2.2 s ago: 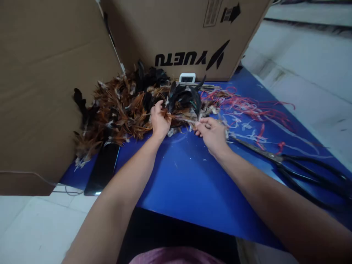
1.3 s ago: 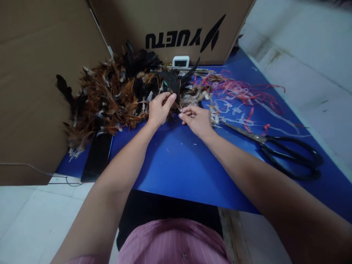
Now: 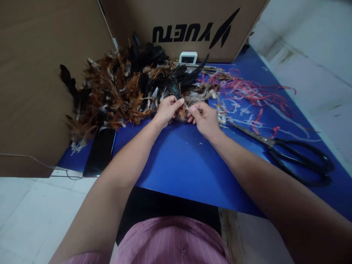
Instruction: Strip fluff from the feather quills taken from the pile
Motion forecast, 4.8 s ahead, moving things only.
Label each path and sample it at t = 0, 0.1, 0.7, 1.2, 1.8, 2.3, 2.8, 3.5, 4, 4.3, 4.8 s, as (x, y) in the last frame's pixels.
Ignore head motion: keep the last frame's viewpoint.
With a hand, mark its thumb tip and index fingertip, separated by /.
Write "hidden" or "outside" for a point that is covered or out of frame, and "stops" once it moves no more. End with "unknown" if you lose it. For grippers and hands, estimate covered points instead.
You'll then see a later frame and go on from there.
long black feather bunch: (177, 83) (176, 83) (176, 83) (174, 81) (160, 67) (165, 63) (170, 67) (177, 77) stops
small fluffy brown-grey feather bunch: hidden hidden hidden hidden (211, 126) (211, 126) (213, 117) (224, 109) (219, 111) stops
left hand: (185, 98)/(178, 106) (185, 97)/(178, 105) (195, 101)/(186, 107) (190, 104)/(190, 107) (175, 93)/(171, 101) (172, 96)/(167, 104) (171, 100)/(167, 106) (196, 105)/(197, 108) (212, 122)/(211, 125) (210, 124)/(208, 127) (209, 124)/(206, 127)
right hand: (187, 104)/(189, 111) (187, 105)/(189, 112) (190, 109)/(192, 111) (191, 108)/(193, 110) (220, 86)/(223, 91) (221, 126)/(216, 125) (218, 121)/(218, 123) (219, 116)/(229, 109) (215, 117)/(226, 110) stops

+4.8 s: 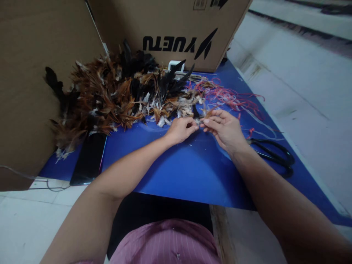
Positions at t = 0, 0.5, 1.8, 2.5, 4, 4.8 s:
small fluffy brown-grey feather bunch: (203, 115) (195, 98) (173, 89) (186, 102) (191, 101) (193, 103)
left hand: (197, 127)/(195, 130) (193, 109)/(189, 116) (170, 103)/(170, 108) (184, 110)/(180, 114) (192, 113)/(187, 116) (192, 119)/(189, 123)
right hand: (201, 122)/(211, 115) (205, 114)/(206, 117) (187, 121)/(187, 124) (191, 115)/(192, 125) (188, 115)/(192, 120) (191, 115)/(193, 121)

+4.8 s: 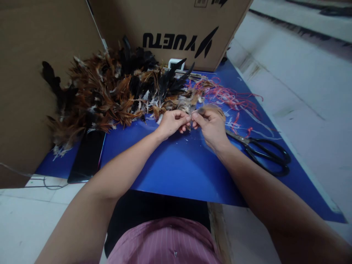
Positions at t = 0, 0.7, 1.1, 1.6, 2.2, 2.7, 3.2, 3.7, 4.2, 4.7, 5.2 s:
small fluffy brown-grey feather bunch: (193, 101) (190, 99) (178, 95) (181, 96) (187, 98) (188, 99) (185, 101) (189, 102) (195, 103) (197, 103) (196, 99)
curved tan feather: hidden (187, 124) (187, 120) (186, 119) (189, 112) (197, 109) (206, 100) (204, 99) (201, 99) (203, 100) (205, 99)
left hand: (191, 117)/(189, 122) (188, 113)/(184, 115) (178, 105)/(176, 108) (179, 106)/(178, 109) (183, 109)/(181, 111) (186, 112)/(183, 114) (181, 110)/(179, 112) (186, 114)/(185, 117) (188, 116)/(187, 119) (188, 115)/(188, 118) (186, 114)/(186, 117)
right hand: (190, 113)/(193, 119) (193, 111)/(193, 113) (186, 127)/(191, 128) (190, 125)/(192, 127) (189, 120)/(194, 114) (195, 114)/(200, 111) (195, 111)/(201, 111) (195, 111)/(202, 111) (194, 112)/(203, 110) (195, 112)/(205, 109) (197, 110)/(207, 107)

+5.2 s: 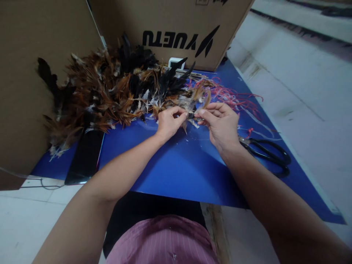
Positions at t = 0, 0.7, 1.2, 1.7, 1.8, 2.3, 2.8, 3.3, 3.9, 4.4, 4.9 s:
left hand: (186, 113)/(186, 117) (191, 115)/(190, 118) (189, 116)/(190, 119) (188, 117)/(189, 121) (188, 117)/(189, 121) (188, 115)/(188, 118) (189, 113)/(188, 116) (192, 113)/(190, 116) (192, 111)/(188, 113) (196, 115)/(191, 117) (198, 116)/(191, 119)
right hand: (198, 110)/(208, 107) (196, 112)/(206, 109) (197, 112)/(207, 109) (195, 114)/(205, 110) (195, 114)/(204, 110) (193, 113)/(203, 110) (190, 118)/(197, 111) (192, 113)/(194, 112) (197, 110)/(198, 111) (198, 111)/(196, 114) (197, 114)/(194, 117)

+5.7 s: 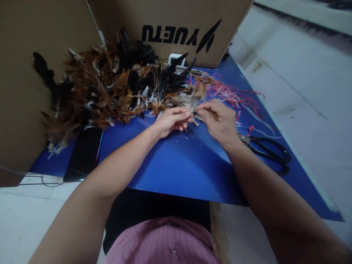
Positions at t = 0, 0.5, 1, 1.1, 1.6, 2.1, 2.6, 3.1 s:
right hand: (198, 110)/(196, 112) (198, 110)/(194, 114) (200, 110)/(196, 114) (200, 109)/(196, 113) (198, 110)/(195, 115) (196, 111)/(195, 114) (194, 110)/(201, 104) (192, 109)/(194, 112)

